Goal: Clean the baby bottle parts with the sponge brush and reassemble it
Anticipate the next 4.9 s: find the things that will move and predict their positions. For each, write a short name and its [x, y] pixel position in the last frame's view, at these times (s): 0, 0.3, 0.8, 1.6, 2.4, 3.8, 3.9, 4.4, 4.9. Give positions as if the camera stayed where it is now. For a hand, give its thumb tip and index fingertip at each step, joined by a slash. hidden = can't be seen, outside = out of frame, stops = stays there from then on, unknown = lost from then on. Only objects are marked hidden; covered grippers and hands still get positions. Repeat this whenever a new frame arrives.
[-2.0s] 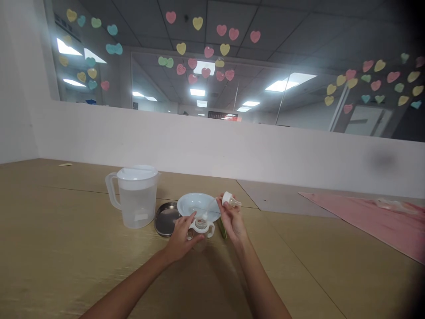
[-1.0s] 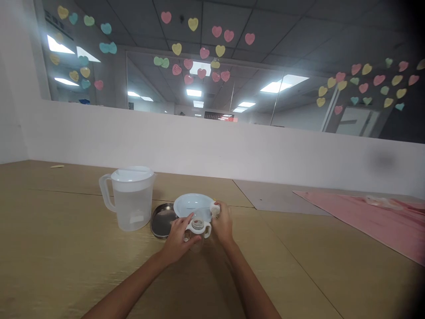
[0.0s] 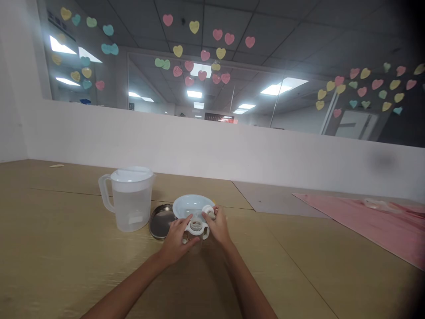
white bottle collar ring: [208, 212] [207, 214] [207, 215] [204, 213] [183, 214] [174, 207] [178, 207] [183, 213] hidden
left hand: [198, 237]/[193, 214] [197, 237]/[193, 214] [197, 237]/[193, 214] [198, 237]/[193, 214] [184, 225]/[187, 211] [176, 209]/[171, 200] [179, 209]/[177, 202] [189, 211]/[184, 209] [141, 202]/[110, 189]
right hand: [205, 212]/[211, 209] [205, 213]/[208, 210] [208, 209]/[209, 210] [209, 208]/[210, 207] [189, 226]/[186, 219] [207, 207]/[211, 206] [206, 208]/[208, 210] [208, 211]/[207, 214] [189, 227]/[192, 212]

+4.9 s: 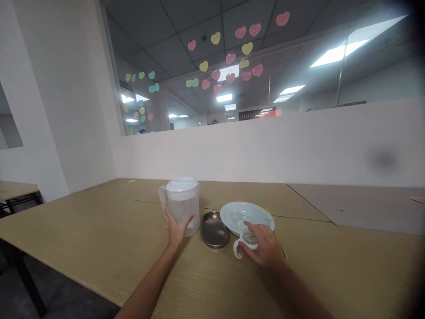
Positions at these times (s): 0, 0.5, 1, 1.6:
translucent lidded pitcher: [183, 206] [185, 203] [198, 206] [211, 216]
left hand: [190, 211]/[166, 200] [194, 217]/[169, 201] [199, 223]/[184, 204] [206, 234]/[189, 212]

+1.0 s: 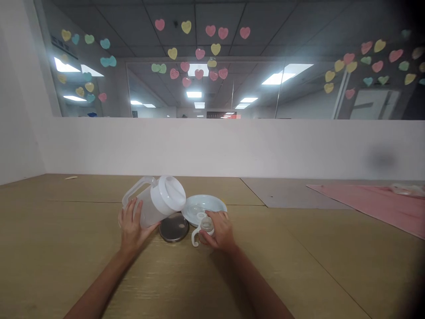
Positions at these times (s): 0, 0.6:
translucent lidded pitcher: [159, 200] [172, 209]
left hand: [158, 218]/[142, 200] [166, 228]/[146, 208]

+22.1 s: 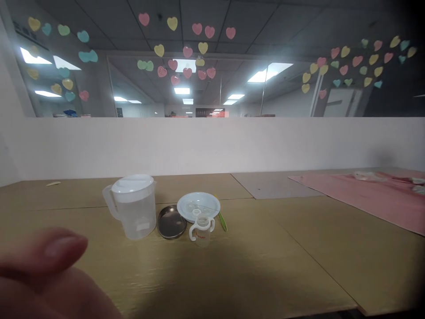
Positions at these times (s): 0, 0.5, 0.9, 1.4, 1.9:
clear baby bottle with white handles: [203, 229] [203, 229] [203, 229] [203, 226] [198, 216]
yellow sponge brush with green handle: [222, 222] [222, 222] [222, 222] [229, 202] [237, 181]

